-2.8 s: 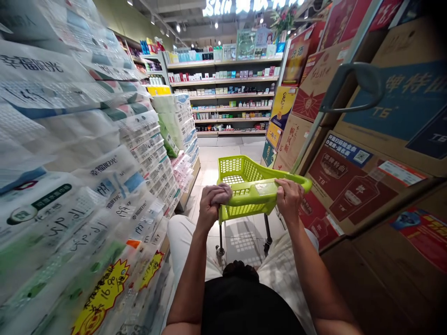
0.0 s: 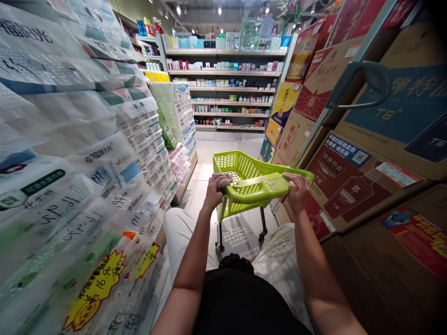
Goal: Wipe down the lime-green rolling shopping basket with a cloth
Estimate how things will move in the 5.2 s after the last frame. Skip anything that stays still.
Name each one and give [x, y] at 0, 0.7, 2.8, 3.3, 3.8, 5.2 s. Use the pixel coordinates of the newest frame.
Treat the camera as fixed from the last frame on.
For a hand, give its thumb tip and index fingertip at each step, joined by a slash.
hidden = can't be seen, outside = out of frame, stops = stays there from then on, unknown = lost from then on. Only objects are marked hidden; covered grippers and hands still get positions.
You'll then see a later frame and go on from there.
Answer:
pale pinkish-grey cloth: [223, 182] [218, 198] [224, 199] [226, 200] hidden [249, 190]
left hand: [222, 193]/[231, 183] [223, 203]/[222, 194] [234, 208]/[235, 205] [233, 208]/[232, 203] unknown
right hand: [292, 185]/[283, 179] [260, 200]/[253, 195] [269, 200]/[263, 196] [270, 199]/[263, 197] [283, 197]/[275, 197] [285, 198]/[280, 197]

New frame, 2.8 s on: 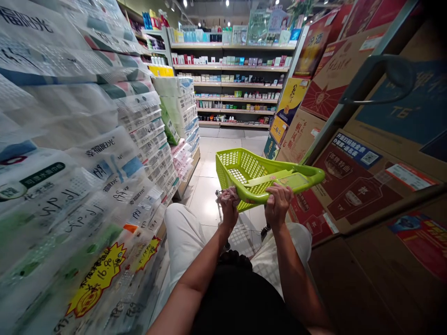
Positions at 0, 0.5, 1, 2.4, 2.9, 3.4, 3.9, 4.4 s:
lime-green rolling shopping basket: [255, 178] [254, 178] [256, 179] [246, 185] [244, 183] [242, 182] [241, 184] [237, 185]
pale pinkish-grey cloth: [225, 195] [227, 197] hidden [250, 187] [254, 187] [247, 186] [233, 187] [207, 183]
right hand: [270, 198]/[264, 194] [271, 197]/[264, 195] [285, 195]/[276, 196] [287, 197]/[282, 196] [291, 197]/[280, 193] [273, 194]/[269, 187] [254, 194]/[251, 186] [238, 194]/[235, 187]

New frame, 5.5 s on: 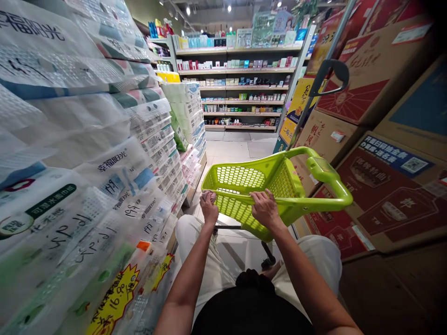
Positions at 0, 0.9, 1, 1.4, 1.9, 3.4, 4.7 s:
lime-green rolling shopping basket: [255, 194] [263, 191] [264, 191] [264, 189] [257, 190] [261, 186] [260, 185]
pale pinkish-grey cloth: [209, 196] [264, 201] [273, 203] [276, 201] [223, 195] [259, 209] [269, 199]
left hand: [211, 206]/[212, 194] [265, 212]/[271, 198] [273, 213]/[281, 199] [274, 213]/[282, 198] [223, 204]/[226, 192] [258, 221]/[264, 209] [270, 211]/[273, 203]
right hand: [254, 203]/[249, 194] [308, 200]/[297, 188] [315, 201]/[304, 188] [320, 204]/[309, 190] [291, 202]/[281, 192] [298, 204]/[285, 191] [298, 203]/[285, 191]

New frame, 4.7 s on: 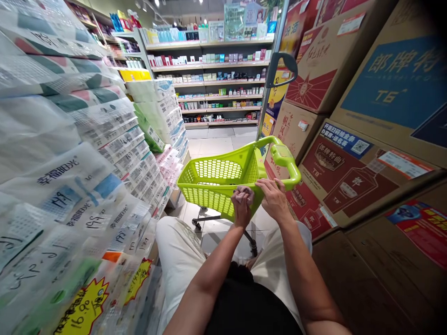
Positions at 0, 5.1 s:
right hand: [266, 195]/[253, 185] [250, 190]/[245, 183]

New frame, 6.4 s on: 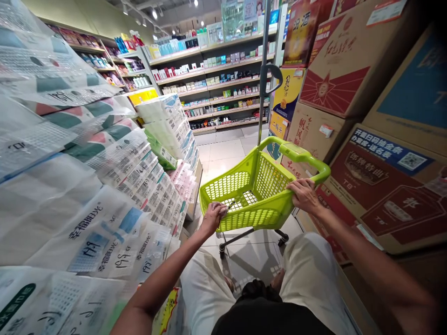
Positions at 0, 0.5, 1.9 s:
pale pinkish-grey cloth: [219, 209] [227, 228] [221, 231]
left hand: [224, 211]/[226, 207] [226, 237]/[233, 231] [221, 231]/[225, 226]
right hand: [294, 195]/[285, 190] [285, 213]/[268, 200] [272, 222]/[262, 218]

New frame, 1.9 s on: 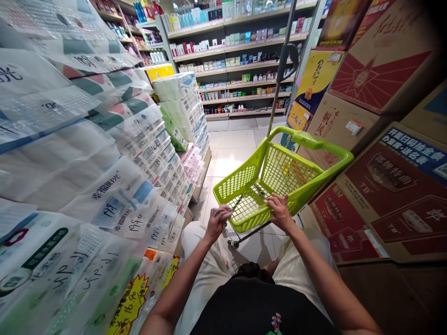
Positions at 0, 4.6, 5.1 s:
pale pinkish-grey cloth: [224, 212] [232, 219] [237, 221]
left hand: [224, 213]/[228, 209] [227, 214]/[223, 213] [234, 215]/[234, 216]
right hand: [275, 211]/[265, 207] [253, 202]/[258, 198] [254, 204]/[260, 200]

